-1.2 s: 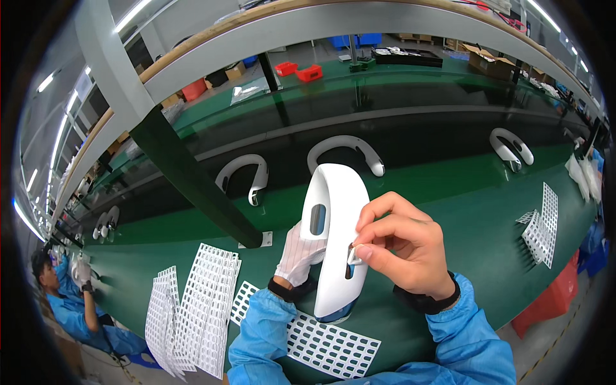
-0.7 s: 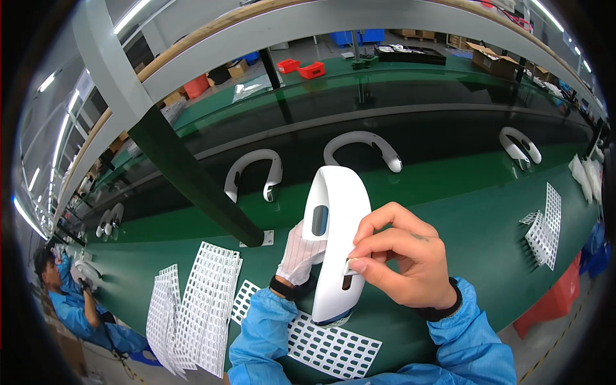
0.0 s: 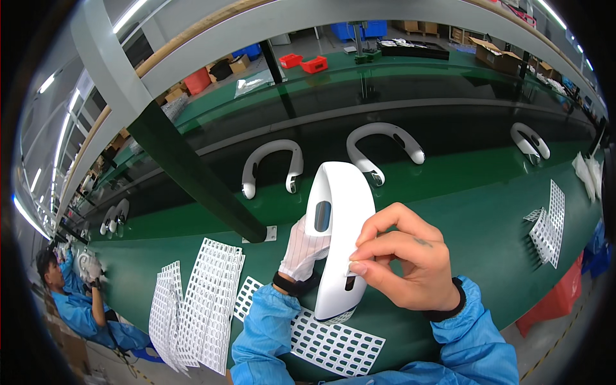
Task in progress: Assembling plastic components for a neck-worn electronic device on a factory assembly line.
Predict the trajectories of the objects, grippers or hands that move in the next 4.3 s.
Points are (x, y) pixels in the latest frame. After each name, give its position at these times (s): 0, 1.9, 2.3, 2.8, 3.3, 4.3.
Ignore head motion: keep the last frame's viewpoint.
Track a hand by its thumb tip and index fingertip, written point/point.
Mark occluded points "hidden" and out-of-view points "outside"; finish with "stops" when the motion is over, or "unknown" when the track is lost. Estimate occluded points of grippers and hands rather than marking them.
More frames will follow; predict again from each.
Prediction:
white U-shaped neck device: (345, 226) (344, 246) (285, 142) (291, 158) (305, 155) (305, 155)
white U-shaped neck device: (273, 156) (273, 156) (273, 156) (273, 156) (398, 133) (344, 279)
left hand: (337, 229)/(332, 220) (341, 232)/(333, 221) (278, 174)/(269, 176) (267, 184)/(259, 179) (338, 159)/(331, 153) (336, 234)/(337, 226)
right hand: (356, 264)/(356, 256) (362, 249)/(365, 216) (365, 275)/(357, 261) (336, 372)/(326, 362) (330, 369)/(328, 367) (376, 378)/(355, 378)

